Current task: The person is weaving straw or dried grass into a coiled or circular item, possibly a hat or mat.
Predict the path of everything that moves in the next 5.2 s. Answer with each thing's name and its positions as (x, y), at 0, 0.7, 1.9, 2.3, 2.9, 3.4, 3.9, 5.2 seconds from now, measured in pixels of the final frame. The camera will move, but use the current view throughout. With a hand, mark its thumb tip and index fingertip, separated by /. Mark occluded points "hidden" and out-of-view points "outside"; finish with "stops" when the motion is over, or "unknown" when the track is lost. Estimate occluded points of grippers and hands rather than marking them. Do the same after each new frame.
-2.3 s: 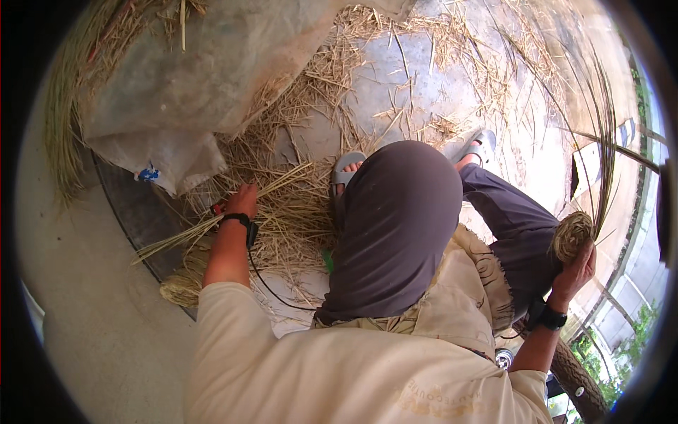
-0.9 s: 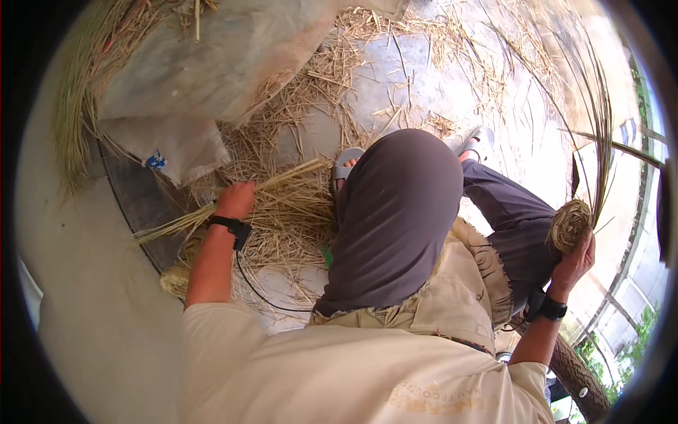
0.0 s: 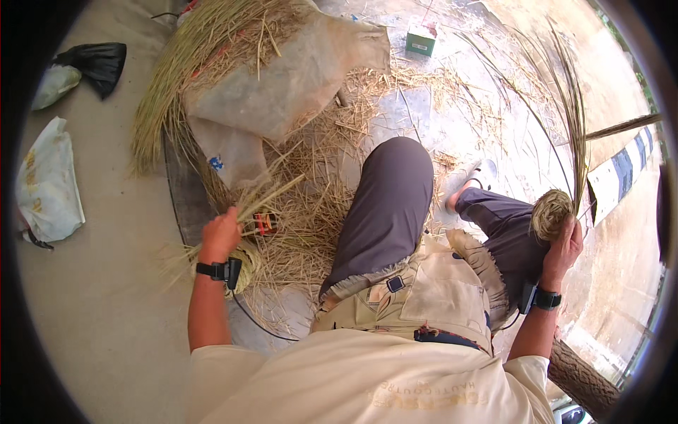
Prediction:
coiled straw disc: (552, 215) (554, 218) (495, 293) (510, 308) (506, 257) (502, 269) (495, 293) (530, 265)
bunch of straw strands: (235, 217) (270, 225) (355, 268) (365, 268) (369, 269) (363, 264) (373, 267) (502, 221)
left hand: (234, 224)/(230, 213) (270, 232)/(266, 231) (309, 285)/(317, 276) (308, 283)/(317, 277) (309, 270)/(321, 262) (304, 258)/(318, 253) (306, 251)/(314, 247) (157, 164)/(150, 151)
right hand: (572, 218)/(561, 218) (574, 217)/(562, 221) (505, 282)/(502, 285) (522, 310)/(510, 294) (525, 248)/(504, 240) (508, 270)/(502, 254) (492, 315)/(491, 280) (563, 254)/(544, 254)

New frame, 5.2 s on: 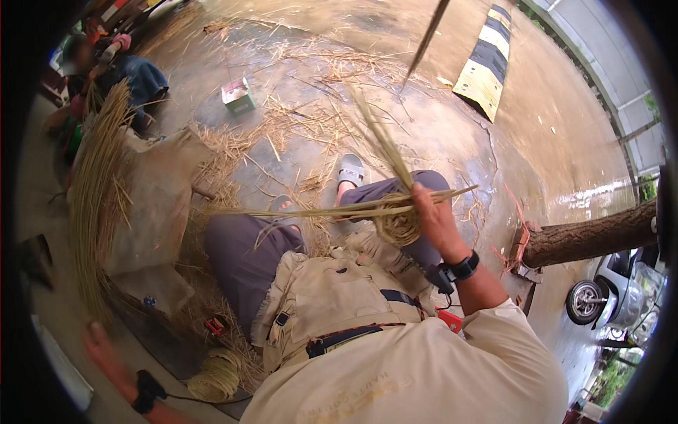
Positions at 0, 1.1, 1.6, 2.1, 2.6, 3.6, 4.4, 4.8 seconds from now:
coiled straw disc: (398, 220) (409, 211) (371, 226) (372, 224) (354, 241) (347, 254) (339, 292) (333, 293)
bunch of straw strands: (339, 210) (191, 180) (267, 282) (272, 288) (266, 287) (231, 293) (269, 308) (250, 295)
left hand: (108, 322)/(101, 316) (160, 213)/(141, 218) (259, 297)/(245, 298) (288, 288)/(279, 283) (305, 266)/(307, 254) (281, 277)/(270, 270) (321, 301)/(312, 281) (312, 298)/(295, 266)
right hand: (421, 186)/(409, 200) (426, 191)/(421, 205) (378, 209)/(386, 216) (374, 213)/(387, 219) (351, 233)/(365, 234) (356, 239)/(357, 233) (324, 265)/(327, 257) (320, 259)/(327, 255)

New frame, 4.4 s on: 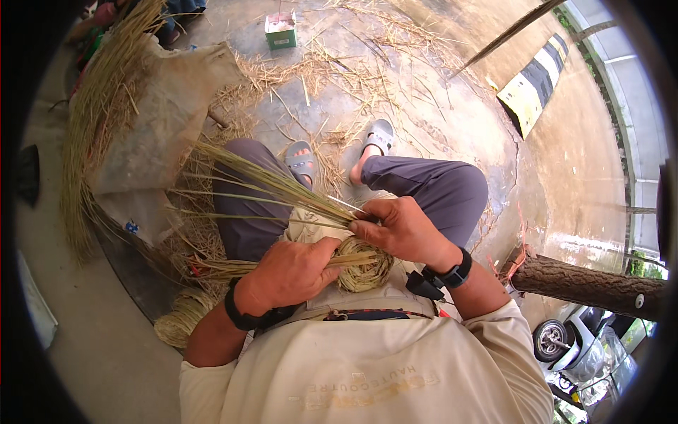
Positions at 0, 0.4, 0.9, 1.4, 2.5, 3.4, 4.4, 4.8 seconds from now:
coiled straw disc: (362, 265) (359, 265) (354, 266) (356, 268) (359, 273) (379, 268) (331, 215) (287, 212)
bunch of straw strands: (278, 265) (262, 248) (242, 227) (245, 227) (237, 231) (263, 266) hidden hidden
long metal needle: (344, 205) (343, 207) hidden hidden (353, 220) hidden hidden (438, 196)
left hand: (339, 270)/(334, 245) (335, 266)/(326, 225) (320, 240)/(305, 233) (322, 243)/(310, 235) (340, 260)/(340, 224) (366, 255)/(351, 252) (318, 212)/(306, 214) (267, 214)/(264, 214)
right hand: (354, 231)/(358, 222) (354, 224)/(362, 220) (356, 219)/(367, 226) (351, 226)/(353, 237) (353, 249)/(358, 247) (406, 234)/(399, 225) (437, 243)/(427, 224) (449, 225)/(437, 215)

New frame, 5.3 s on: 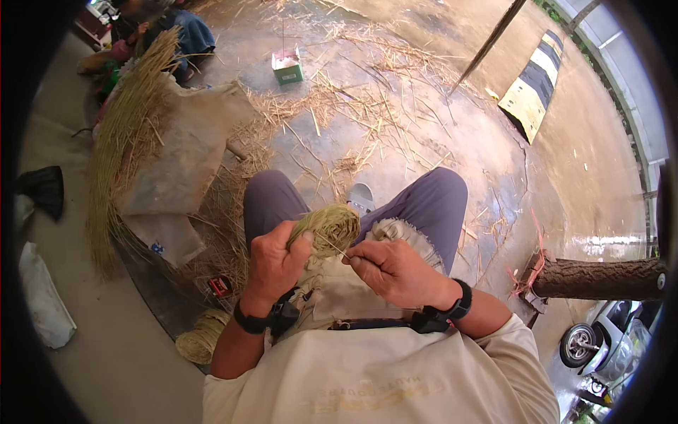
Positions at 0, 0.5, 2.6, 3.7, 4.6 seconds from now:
coiled straw disc: (327, 230) (322, 216) (329, 273) (343, 278) (345, 260)
long metal needle: (333, 246) (322, 239) hidden (349, 247) (333, 321)
left hand: (307, 233)/(304, 231) (307, 229)/(302, 219) (305, 274)/(313, 252) (320, 274)/(321, 262) (331, 259)/(331, 253)
right hand: (355, 263)/(351, 260) (332, 249)/(332, 248) (365, 229)/(349, 217) (357, 273)/(370, 268) (345, 317)/(328, 316)

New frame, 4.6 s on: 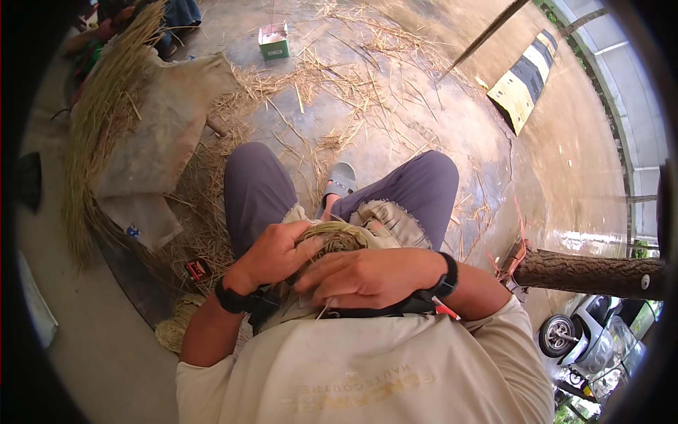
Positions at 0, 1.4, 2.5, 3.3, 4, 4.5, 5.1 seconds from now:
coiled straw disc: (333, 243) (324, 206) (350, 241) (299, 226) (316, 236) (269, 232) (324, 263)
long metal needle: (323, 310) hidden hidden hidden hidden hidden (369, 238)
left hand: (318, 241)/(318, 234) (304, 221)/(297, 211) (331, 242)/(325, 233) (284, 235)/(272, 231) (293, 245)/(284, 243) (250, 241)/(247, 225) (307, 253)/(325, 231)
right hand: (336, 306)/(318, 304) (320, 225)/(322, 227) (329, 176)/(331, 184) (361, 202)/(350, 188) (320, 222)/(328, 218) (457, 133)/(453, 143) (381, 247)/(375, 247)

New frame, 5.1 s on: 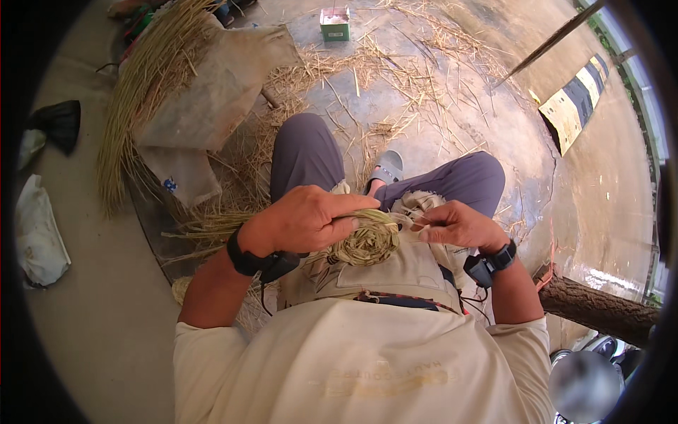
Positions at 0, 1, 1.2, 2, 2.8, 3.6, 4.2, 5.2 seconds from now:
coiled straw disc: (364, 237) (375, 240) (390, 240) (390, 217) (277, 158) (348, 174) (357, 176) (350, 168)
long metal needle: (411, 223) (393, 216) hidden hidden hidden (349, 191) (347, 194) (315, 137)
left hand: (350, 225)/(370, 206) (350, 226)/(354, 217) (370, 226)/(366, 220) (367, 223)/(355, 220) (264, 165)/(258, 166) (324, 176)/(321, 176) (332, 185)/(332, 174) (335, 182)/(329, 171)
right hand: (421, 233)/(414, 233) (398, 242)/(416, 241) (431, 213)/(430, 229) (384, 281)/(370, 269) (506, 190)/(497, 194) (366, 211)/(363, 204) (363, 204)/(365, 205) (367, 165)/(360, 163)

